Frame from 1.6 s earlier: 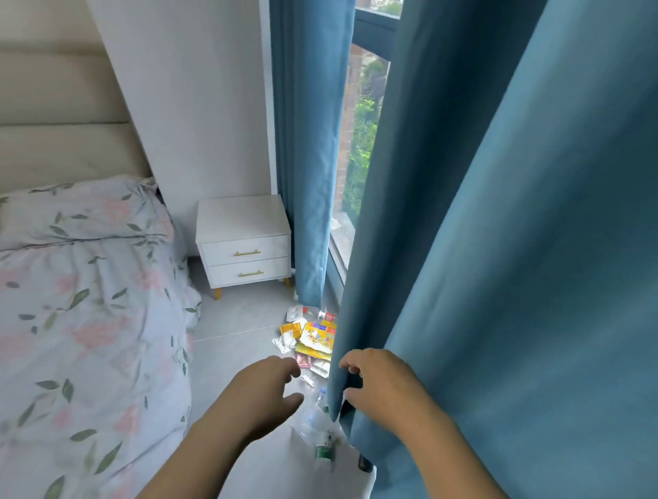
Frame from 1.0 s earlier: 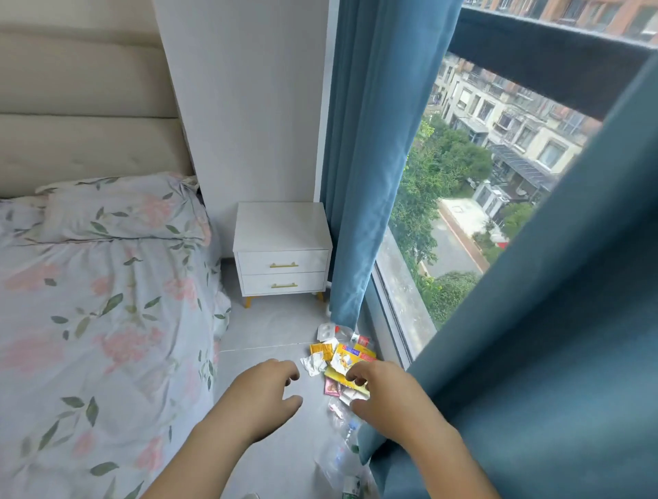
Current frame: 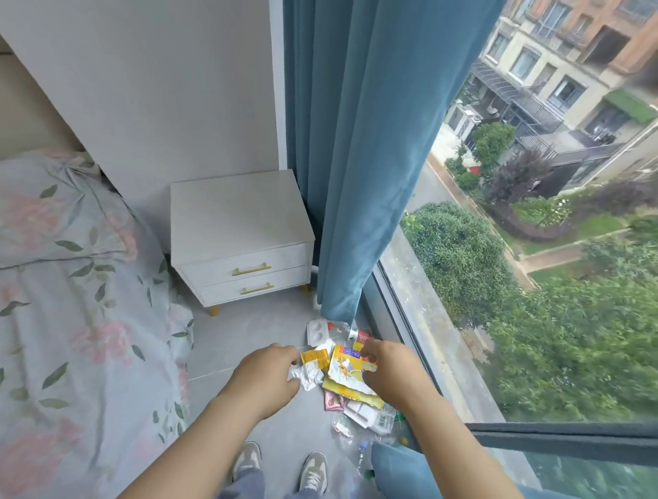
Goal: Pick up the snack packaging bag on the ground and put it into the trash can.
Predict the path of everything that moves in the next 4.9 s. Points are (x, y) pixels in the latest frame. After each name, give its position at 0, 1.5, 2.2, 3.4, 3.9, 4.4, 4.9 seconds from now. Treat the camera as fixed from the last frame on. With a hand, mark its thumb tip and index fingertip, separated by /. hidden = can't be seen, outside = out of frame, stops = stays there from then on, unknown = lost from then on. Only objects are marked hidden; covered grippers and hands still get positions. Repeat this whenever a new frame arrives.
large yellow snack bags: (351, 374) (351, 374) (351, 374) (352, 383) (347, 385) stops
bunch of white and orange wrappers: (311, 367) (311, 367) (315, 370) (318, 359) (309, 360) (301, 355) (312, 352)
left hand: (301, 371)/(300, 357) (307, 375)/(306, 357) (314, 376)/(310, 362) (319, 358)/(316, 348) (309, 360)/(308, 357) (296, 351)/(292, 349) (301, 351)/(303, 344)
right hand: (369, 371)/(359, 351) (335, 368)/(334, 356) (345, 372)/(344, 361) (349, 371)/(356, 359) (344, 371)/(349, 359) (339, 372)/(345, 363) (337, 372)/(342, 362)

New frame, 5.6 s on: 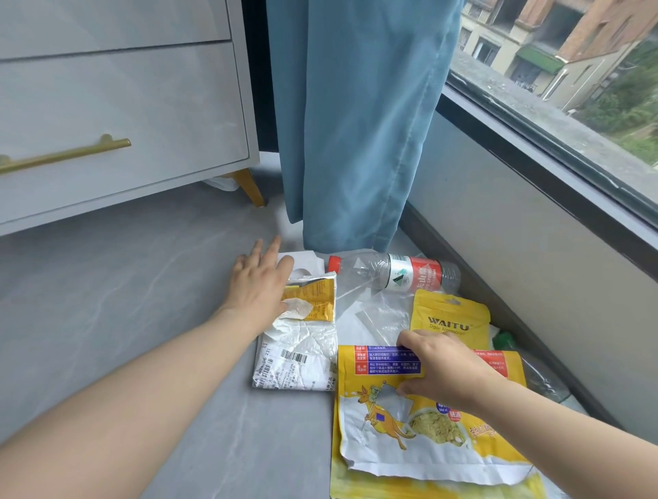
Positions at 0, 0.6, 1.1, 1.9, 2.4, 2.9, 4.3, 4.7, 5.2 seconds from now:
large yellow snack bags: (430, 417) (433, 417) (472, 424) (456, 417) (496, 390) (550, 273) hidden hidden hidden
bunch of white and orange wrappers: (301, 327) (303, 332) (324, 352) (314, 383) (318, 356) (307, 288) hidden hidden hidden
left hand: (293, 298)/(288, 257) (269, 331)/(282, 294) (304, 328)/(288, 312) (289, 355)/(277, 339) (296, 333)/(278, 318) (269, 257)/(255, 233) unknown
right hand: (390, 379)/(395, 349) (391, 375)/(396, 345) (450, 374)/(469, 351) (447, 360)/(484, 337) (492, 334)/(502, 327) (541, 218)/(576, 227) unknown

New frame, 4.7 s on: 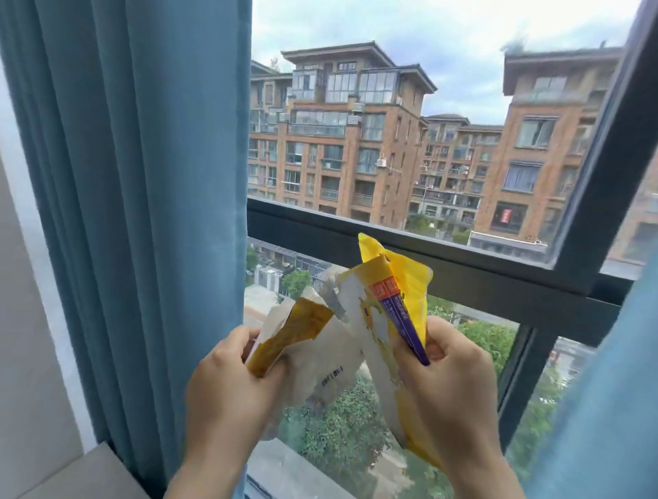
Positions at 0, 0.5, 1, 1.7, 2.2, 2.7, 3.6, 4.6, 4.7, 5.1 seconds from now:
large yellow snack bags: (396, 350) (443, 303) hidden hidden hidden hidden hidden hidden hidden hidden
bunch of white and orange wrappers: (308, 348) (328, 271) (554, 402) hidden hidden hidden hidden hidden hidden hidden
left hand: (286, 350)/(272, 353) (328, 269)/(309, 274) (512, 393)/(495, 362) unknown
right hand: (395, 335)/(416, 365) (438, 286)/(451, 310) unknown

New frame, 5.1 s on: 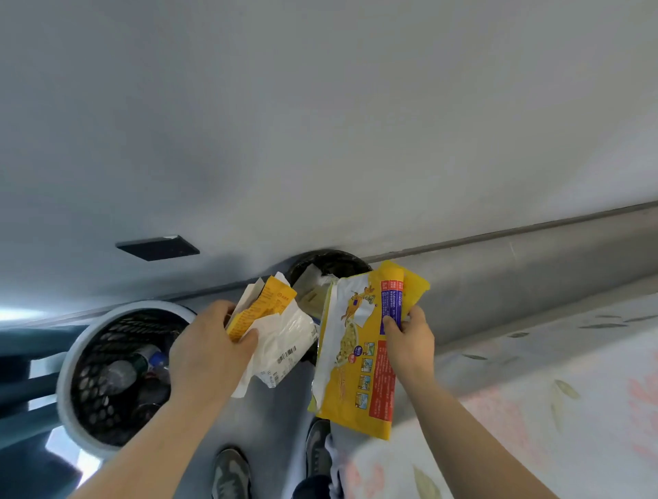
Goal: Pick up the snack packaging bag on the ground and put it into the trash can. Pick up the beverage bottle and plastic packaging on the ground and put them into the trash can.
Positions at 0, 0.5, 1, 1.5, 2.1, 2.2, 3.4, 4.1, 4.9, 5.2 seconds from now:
large yellow snack bags: (361, 348) (339, 342) (339, 336) (335, 331) (343, 345) (343, 345) (343, 345) (343, 345) hidden hidden
bunch of white and orange wrappers: (276, 329) (277, 313) (286, 306) (300, 298) (342, 294) (340, 304) (330, 307) (330, 307) hidden hidden
left hand: (251, 324)/(243, 317) (264, 311)/(257, 304) (273, 303)/(266, 293) (286, 297)/(279, 285) (331, 302)/(331, 285) (333, 312)/(326, 296) (323, 343)/(318, 319) (271, 305)/(274, 245) unknown
right hand: (388, 313)/(393, 317) (355, 311)/(378, 298) (354, 331)/(366, 316) (365, 332)/(365, 323) (374, 328)/(381, 313) (375, 326)/(383, 312) (361, 337)/(356, 325) (382, 278)/(372, 222) unknown

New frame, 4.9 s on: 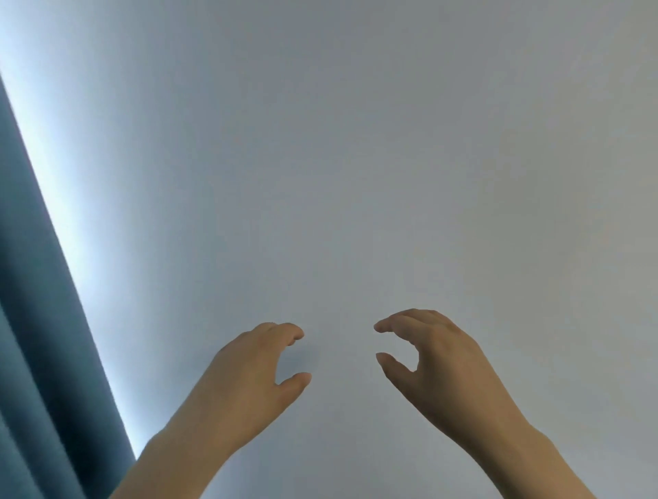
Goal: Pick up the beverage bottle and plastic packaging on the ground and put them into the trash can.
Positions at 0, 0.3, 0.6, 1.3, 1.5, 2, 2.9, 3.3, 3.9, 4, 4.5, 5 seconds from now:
left hand: (314, 361)/(312, 319) (247, 276)/(235, 230) (107, 235)/(78, 179) unknown
right hand: (378, 347)/(368, 320) (294, 257)/(280, 230) (166, 201)/(139, 167) unknown

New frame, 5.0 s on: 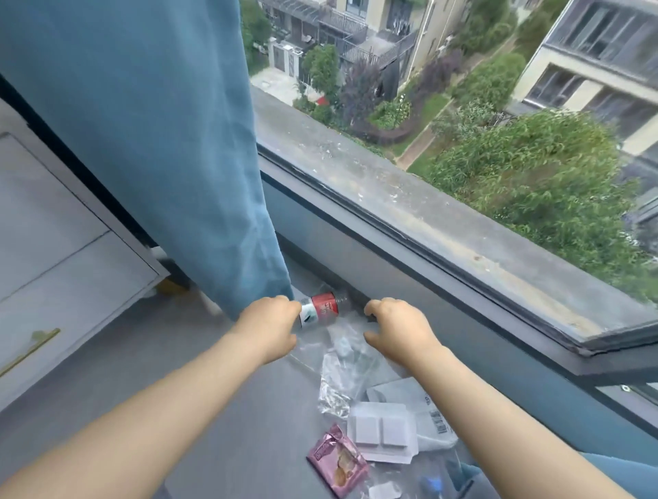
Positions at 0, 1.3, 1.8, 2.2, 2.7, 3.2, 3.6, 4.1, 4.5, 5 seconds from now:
clear bottle with red cap and label: (311, 312) (310, 316) (303, 334) (303, 345) (308, 357) (300, 366) (286, 367) (288, 367) (294, 373) (322, 335)
clear plastic packaging: (339, 355) (339, 355) (339, 355) (350, 351) (357, 354) (394, 324) (351, 362) (347, 369) (358, 369) (407, 329)
left hand: (291, 327)/(291, 314) (298, 329)/(301, 311) (305, 341)/(300, 319) (308, 356)/(298, 337) (313, 368)/(303, 350) (304, 376)/(296, 362) (293, 377)/(279, 364) (296, 379)/(281, 363) (300, 387)/(286, 370) (336, 348)/(316, 341)
right hand: (369, 327)/(369, 314) (367, 398)/(354, 362) (356, 362)/(367, 326) (357, 382)/(363, 324) (385, 355)/(381, 346) (394, 332)/(403, 322) (353, 372)/(367, 353) (351, 386)/(367, 353) (362, 382)/(376, 357) (411, 337)/(419, 329)

